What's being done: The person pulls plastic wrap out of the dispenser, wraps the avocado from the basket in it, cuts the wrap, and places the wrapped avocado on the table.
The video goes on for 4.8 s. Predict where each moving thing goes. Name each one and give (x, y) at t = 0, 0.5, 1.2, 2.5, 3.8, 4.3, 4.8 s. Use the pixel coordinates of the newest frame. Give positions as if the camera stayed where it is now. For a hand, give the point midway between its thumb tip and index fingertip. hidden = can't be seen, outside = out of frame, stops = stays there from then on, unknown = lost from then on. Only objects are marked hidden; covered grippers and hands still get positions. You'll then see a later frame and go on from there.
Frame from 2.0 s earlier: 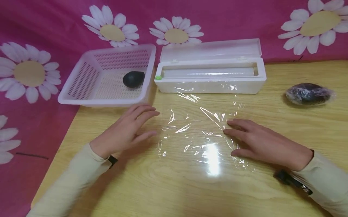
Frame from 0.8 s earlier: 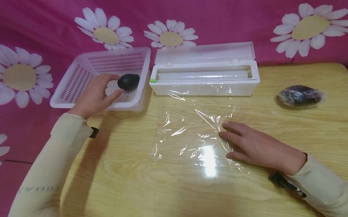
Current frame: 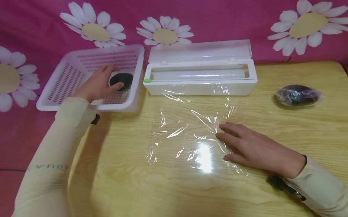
dark green avocado: (122, 81) (123, 81) (118, 84) (125, 76) (180, 117) (185, 128) (187, 132)
left hand: (126, 78) (129, 83) (124, 87) (129, 79) (182, 121) (187, 130) (188, 134)

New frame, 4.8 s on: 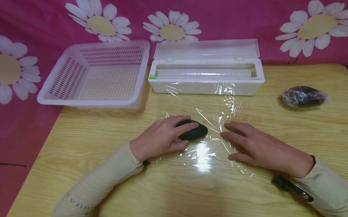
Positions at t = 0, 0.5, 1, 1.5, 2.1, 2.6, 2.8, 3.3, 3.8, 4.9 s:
dark green avocado: (192, 130) (199, 133) stops
left hand: (194, 132) (200, 134) (203, 134) (203, 135) (199, 132) (192, 132) (185, 136) (172, 159) (160, 165) (161, 166)
right hand: (224, 144) (224, 144) (224, 144) (224, 144) (224, 144) (223, 142) (223, 143) (228, 158) (237, 170) (240, 164)

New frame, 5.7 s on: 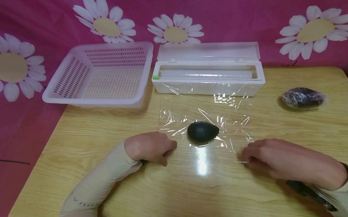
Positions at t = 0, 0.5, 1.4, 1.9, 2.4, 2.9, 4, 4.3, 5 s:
dark green avocado: (203, 132) (203, 132) (203, 132) (203, 132) (203, 132) (203, 132) (204, 129) (203, 126) (204, 125)
clear plastic wrap sheet: (206, 127) (206, 126) (206, 124) (207, 121) (207, 118) (206, 114) (206, 109) (205, 108) (205, 107)
left hand: (166, 158) (164, 151) (163, 143) (166, 136) (176, 124) (197, 117) (203, 114) (203, 124) (202, 118)
right hand: (244, 162) (245, 165) (251, 159) (252, 150) (243, 135) (219, 122) (206, 128) (205, 127) (206, 125)

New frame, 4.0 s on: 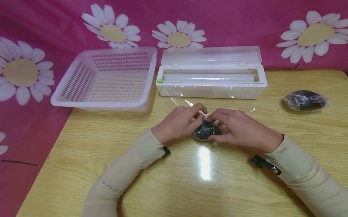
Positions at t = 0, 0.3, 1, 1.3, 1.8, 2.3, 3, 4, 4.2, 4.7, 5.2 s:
dark green avocado: (207, 131) (206, 128) (207, 127) (206, 127) (206, 123) (207, 121) (207, 121) (207, 121) (208, 120) (207, 117) (206, 115)
clear plastic wrap sheet: (209, 112) (208, 110) (208, 109) (208, 108) (208, 107) (208, 105) (208, 105) (208, 105) (208, 104) stops
left hand: (206, 117) (206, 126) (205, 120) (205, 119) (206, 113) (196, 120) (190, 116) (198, 113) (201, 113) (203, 117) (202, 115)
right hand: (209, 130) (209, 129) (209, 127) (207, 127) (207, 124) (208, 121) (207, 121) (207, 120) (207, 119) (209, 119) (223, 116)

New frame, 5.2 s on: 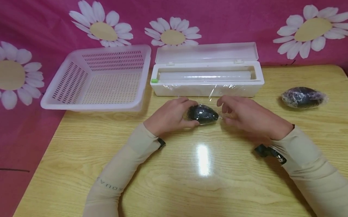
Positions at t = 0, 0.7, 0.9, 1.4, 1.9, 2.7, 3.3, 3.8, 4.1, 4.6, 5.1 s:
left hand: (199, 114) (199, 113) (198, 113) (200, 112) (200, 113) (182, 90) (169, 90) (171, 95) (168, 86) (161, 77) (157, 81)
right hand: (220, 115) (217, 113) (214, 115) (213, 115) (213, 116) (213, 115) (214, 112) (241, 83) (250, 84) (253, 87) (253, 88)

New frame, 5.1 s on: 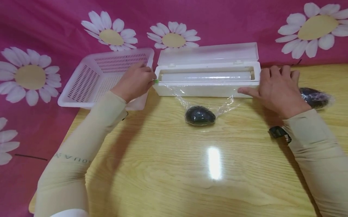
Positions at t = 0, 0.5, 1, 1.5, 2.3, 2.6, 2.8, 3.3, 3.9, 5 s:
green slide cutter: (156, 81) (160, 81) (163, 81) hidden hidden hidden hidden hidden hidden hidden
left hand: (158, 82) (163, 82) (167, 83) (168, 83) (173, 82) (173, 82) (174, 82) (180, 83) (196, 83) (199, 83)

